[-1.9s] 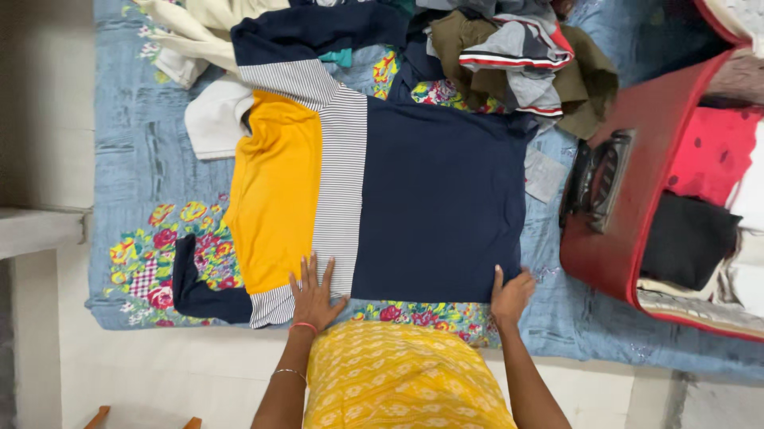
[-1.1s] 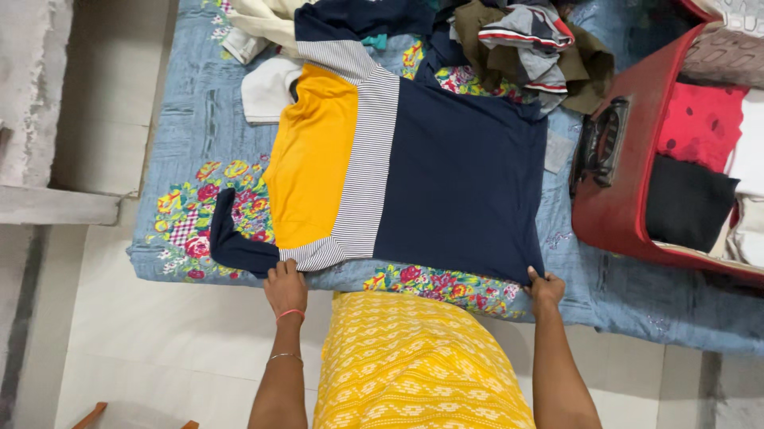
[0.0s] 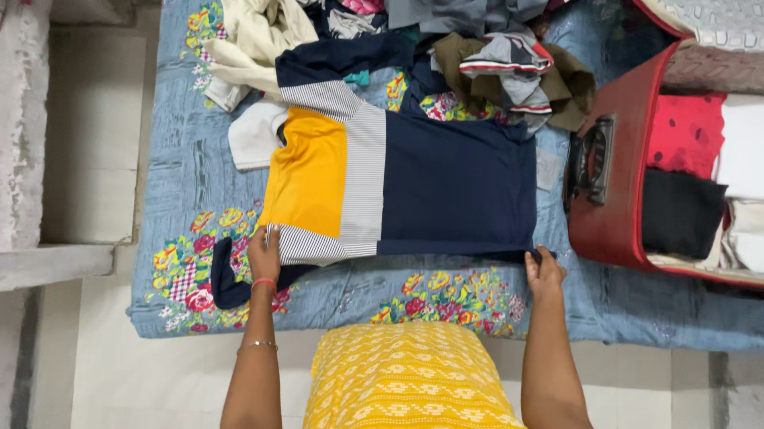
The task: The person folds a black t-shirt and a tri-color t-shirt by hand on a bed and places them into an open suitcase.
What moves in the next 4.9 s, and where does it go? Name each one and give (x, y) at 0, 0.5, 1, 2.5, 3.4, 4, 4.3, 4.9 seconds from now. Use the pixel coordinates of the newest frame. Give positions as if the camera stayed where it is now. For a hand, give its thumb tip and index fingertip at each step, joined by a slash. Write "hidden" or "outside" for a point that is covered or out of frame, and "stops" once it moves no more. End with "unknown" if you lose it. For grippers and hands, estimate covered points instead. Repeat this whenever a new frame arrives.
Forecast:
navy, yellow and striped long-sleeve t-shirt: (396, 185) (396, 176) (395, 179) (387, 224) (378, 224) (387, 222) (398, 218) (404, 215)
left hand: (276, 229)/(274, 232) (285, 183)/(272, 181) (316, 223)/(322, 227) (333, 259)/(336, 256) (273, 271)/(268, 269) (311, 232)/(330, 229) (318, 249)/(321, 246) (315, 255)/(322, 254)
right hand: (537, 240)/(539, 246) (549, 219)/(534, 226) (518, 237)/(514, 253) (340, 309)/(348, 276) (402, 215)/(400, 212) (447, 284)/(421, 273) (505, 258)/(508, 246) (408, 248)/(420, 234)

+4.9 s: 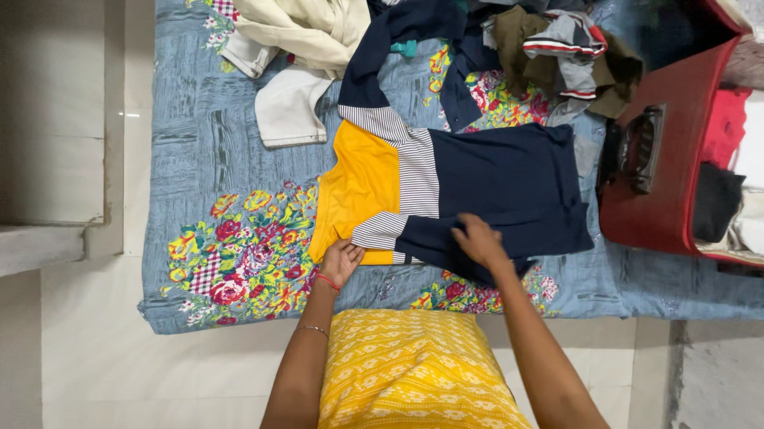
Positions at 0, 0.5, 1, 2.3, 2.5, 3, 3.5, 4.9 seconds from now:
navy, yellow and striped long-sleeve t-shirt: (446, 197) (445, 193) (444, 192) (447, 191) (446, 190) (464, 182) (467, 189) (448, 192)
left hand: (348, 238)/(355, 237) (346, 239)/(350, 238) (345, 242)/(349, 239) (340, 233)/(343, 236) (347, 230)/(346, 252) (452, 235)/(453, 211) (440, 211)/(432, 200) (322, 252)/(326, 272)
right hand: (454, 231)/(463, 216) (406, 255)/(419, 259) (415, 221)/(414, 228) (447, 207)/(455, 203) (441, 211)/(453, 205) (458, 228)/(458, 219) (512, 259)/(513, 246) (563, 240)/(567, 251)

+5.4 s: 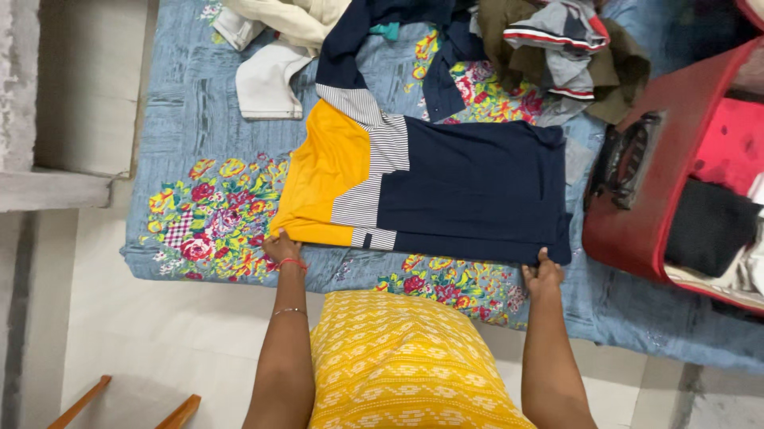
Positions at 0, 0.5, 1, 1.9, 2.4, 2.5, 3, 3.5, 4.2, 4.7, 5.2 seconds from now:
navy, yellow and striped long-sleeve t-shirt: (418, 187) (414, 206) (409, 208) (412, 207) (413, 208) (411, 210) (409, 236) (402, 247) (401, 246) (389, 246) (390, 244)
left hand: (279, 224)/(272, 231) (269, 258)/(260, 265) (361, 209)/(350, 186) (368, 184)/(363, 161) (355, 148)/(370, 133) (349, 149)/(351, 145) (344, 224)/(347, 217) (331, 240)/(330, 234) (308, 236)/(314, 232) (287, 198)/(310, 208) (285, 208)/(283, 213)
right hand: (542, 244)/(550, 250) (541, 264)/(552, 274) (529, 195)/(548, 184) (488, 175)/(500, 143) (523, 166)/(527, 156) (530, 169)/(531, 161) (536, 237)/(531, 227) (468, 230)/(466, 222) (339, 171)/(357, 171) (325, 246)/(328, 240) (316, 268)/(323, 263)

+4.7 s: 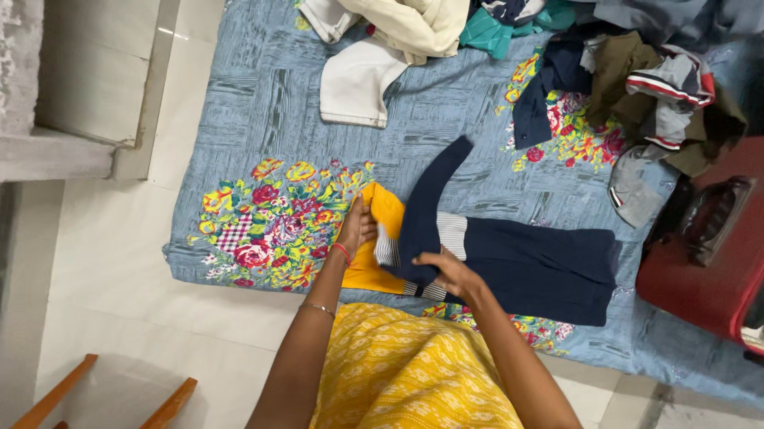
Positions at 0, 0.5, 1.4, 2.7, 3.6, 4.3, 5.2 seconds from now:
left hand: (359, 196)/(377, 207) (354, 206)/(350, 210) (398, 233)/(393, 240) (403, 219)/(404, 212) (376, 212)/(384, 205) (420, 258)/(439, 246) (450, 275)/(444, 252)
right hand: (419, 258)/(417, 250) (406, 280)/(404, 273) (478, 252)/(470, 240) (618, 280)/(625, 278) (425, 277)/(420, 284) (447, 269)/(444, 272) (582, 265)/(620, 263)

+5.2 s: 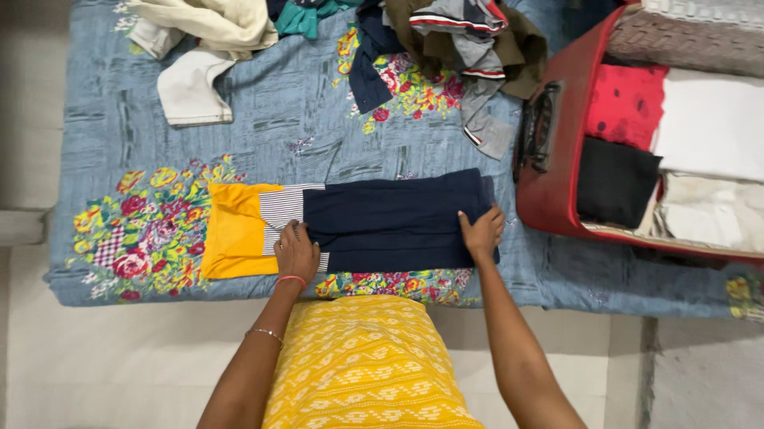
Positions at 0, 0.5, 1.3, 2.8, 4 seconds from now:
navy, yellow and striped long-sleeve t-shirt: (352, 226) (352, 223) (358, 170) (318, 170) (313, 171)
left hand: (317, 244)/(305, 224) (286, 207)/(270, 175) (262, 139)/(266, 137) (317, 166)/(295, 157) (305, 139)/(299, 131)
right hand: (460, 213)/(498, 203) (456, 210)/(485, 199) (468, 163)/(473, 153) (387, 179)/(399, 169) (389, 169)/(400, 166)

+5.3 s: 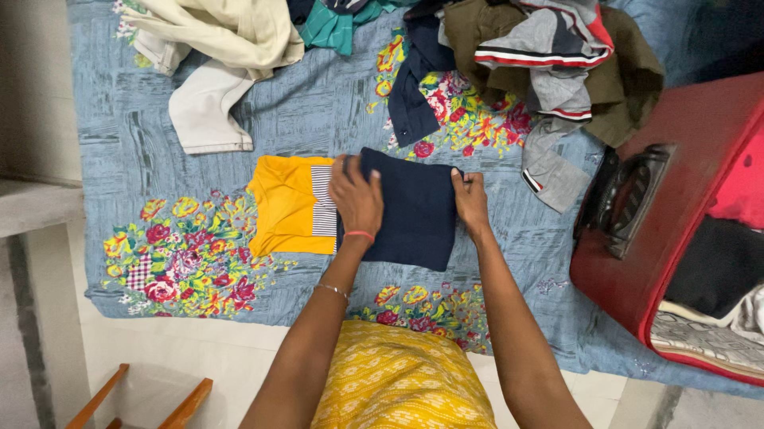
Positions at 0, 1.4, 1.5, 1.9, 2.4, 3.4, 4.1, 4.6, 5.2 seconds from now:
navy, yellow and striped long-sleeve t-shirt: (361, 209) (379, 237) (376, 233) (357, 237) (357, 229) (355, 229) (357, 231) (376, 254) (402, 271)
left hand: (376, 173)/(355, 156) (397, 219)/(405, 201) (365, 211)/(386, 199) (328, 220)/(332, 210) (313, 223)/(309, 209) (411, 314)/(414, 280) (369, 270)/(372, 266) (347, 267)/(341, 257) (357, 262)/(363, 251)
right hand: (454, 173)/(464, 181) (402, 255)/(416, 229) (376, 249)/(395, 221) (346, 251)/(352, 228) (374, 225)/(390, 185) (363, 209)/(356, 180) (374, 220)/(382, 183) (406, 270)/(418, 252) (428, 278)/(426, 267)

